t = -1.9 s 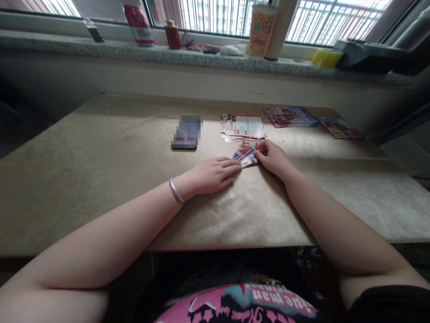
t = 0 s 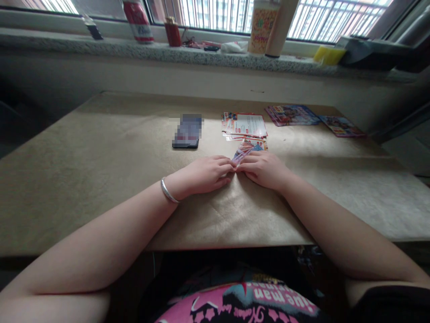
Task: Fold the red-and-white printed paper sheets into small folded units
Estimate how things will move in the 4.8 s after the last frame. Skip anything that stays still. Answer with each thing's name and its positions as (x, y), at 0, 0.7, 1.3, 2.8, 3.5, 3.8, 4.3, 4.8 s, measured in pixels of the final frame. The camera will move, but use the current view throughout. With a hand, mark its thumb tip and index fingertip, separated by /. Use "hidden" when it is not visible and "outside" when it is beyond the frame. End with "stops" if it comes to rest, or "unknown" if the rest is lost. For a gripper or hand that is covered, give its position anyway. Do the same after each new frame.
left hand: (230, 180)/(235, 172) (228, 178)/(231, 173) (232, 182)/(236, 171) (234, 183)/(239, 170) (238, 180)/(241, 168) (234, 179)/(238, 171) (221, 174)/(233, 175) (218, 175)/(225, 178)
right hand: (243, 170)/(236, 172) (252, 167)/(239, 170) (260, 162)/(249, 168) (282, 157)/(269, 162) (244, 165)/(244, 167) (245, 165)/(243, 166) (245, 164)/(244, 165) (241, 164)/(242, 150)

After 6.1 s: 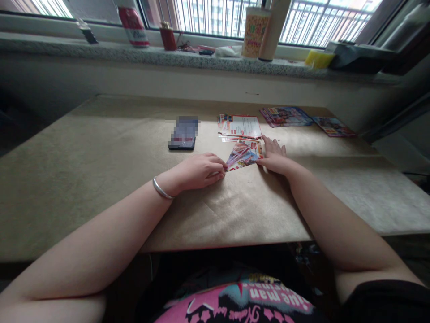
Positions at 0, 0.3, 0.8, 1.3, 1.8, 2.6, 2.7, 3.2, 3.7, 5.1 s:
red-and-white printed paper sheet: (244, 154) (245, 154) (245, 154) (242, 157) (235, 161) (234, 163) (234, 163) (232, 164) stops
left hand: (223, 175)/(224, 177) (223, 175)/(224, 178) (224, 175)/(224, 178) (219, 170)/(223, 167) (220, 172)/(233, 161) (222, 172)/(231, 163) (221, 172)/(231, 163) (225, 173)/(229, 153) (222, 158)/(222, 137) (227, 190)/(221, 157)
right hand: (255, 161)/(262, 137) (258, 159)/(264, 136) (260, 158)/(261, 139) (254, 156)/(250, 150) (245, 159)/(240, 152) (246, 165)/(250, 167) (245, 167)/(246, 163) (234, 176)/(230, 161) (234, 174)/(227, 165) (240, 176)/(240, 153)

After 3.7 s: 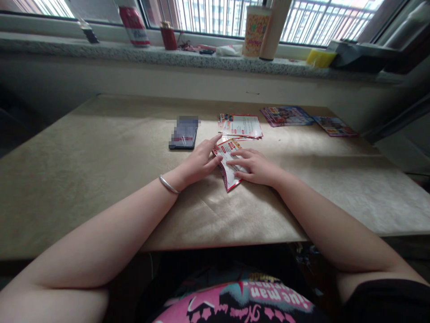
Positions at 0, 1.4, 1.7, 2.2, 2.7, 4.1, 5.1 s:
red-and-white printed paper sheet: (230, 164) (231, 166) (231, 165) (230, 165) (230, 164) (230, 152) (231, 152)
left hand: (222, 157)/(222, 136) (227, 189)/(221, 157) (222, 181)/(217, 160) (206, 163)/(208, 163) (202, 159)/(202, 163) (211, 157)/(199, 159) (219, 164)/(227, 164)
right hand: (235, 174)/(227, 165) (241, 176)/(240, 152) (249, 173)/(245, 156) (257, 169)/(246, 166) (256, 163)/(249, 164) (249, 163)/(260, 165) (241, 160)/(253, 161)

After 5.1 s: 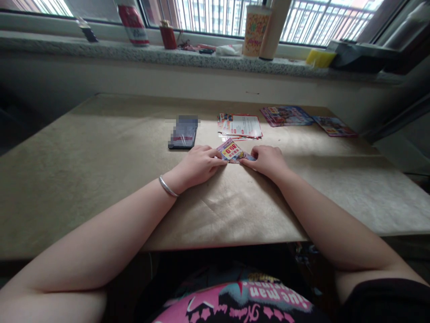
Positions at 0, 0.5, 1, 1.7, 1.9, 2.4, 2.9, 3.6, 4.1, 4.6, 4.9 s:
left hand: (218, 163)/(227, 164) (199, 162)/(199, 164) (197, 148)/(193, 148) (210, 164)/(216, 163) (213, 174)/(221, 163) (221, 188)/(229, 177) (221, 173)/(221, 175) (219, 163)/(219, 162) (218, 157)/(213, 160) (214, 155)/(213, 155) (221, 168)/(222, 164)
right hand: (240, 160)/(253, 161) (252, 163)/(257, 164) (255, 158)/(258, 160) (248, 167)/(249, 168) (248, 170)/(250, 172) (246, 170)/(242, 166) (245, 170)/(243, 171) (239, 171)/(234, 172) (239, 167)/(237, 166) (236, 165)/(230, 163) (236, 164)/(231, 163)

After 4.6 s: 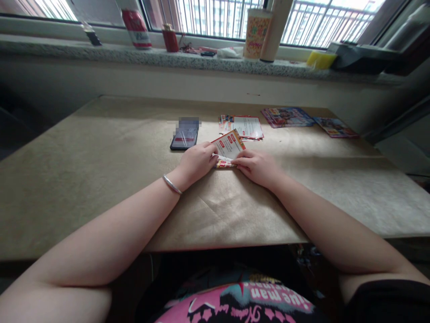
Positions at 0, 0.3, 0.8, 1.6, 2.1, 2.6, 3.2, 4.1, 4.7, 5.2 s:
left hand: (216, 156)/(214, 156) (222, 169)/(224, 165) (220, 164)/(224, 161) (220, 162)/(224, 159) (217, 163)/(222, 159) (219, 162)/(221, 159) (228, 171)/(230, 158) (233, 176)/(233, 160) stops
right hand: (237, 166)/(231, 165) (237, 165)/(233, 164) (240, 165)/(235, 165) (241, 162)/(237, 163) (241, 162)/(238, 164) (241, 162)/(238, 164) (246, 162)/(241, 164) (254, 161)/(248, 161) (248, 163)/(241, 163) (255, 164)/(251, 166)

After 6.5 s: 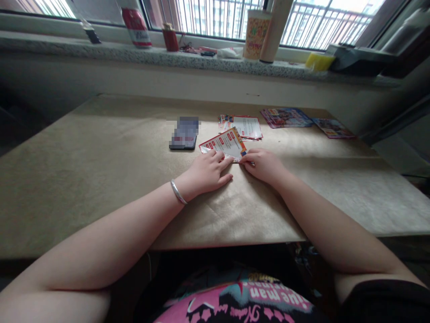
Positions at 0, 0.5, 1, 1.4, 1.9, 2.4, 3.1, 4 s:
left hand: (233, 176)/(233, 159) (233, 177)/(236, 161) (232, 177)/(235, 162) (225, 173)/(231, 163) (220, 169)/(224, 164) (216, 168)/(214, 168) (213, 164)/(211, 161) (211, 168)/(212, 169)

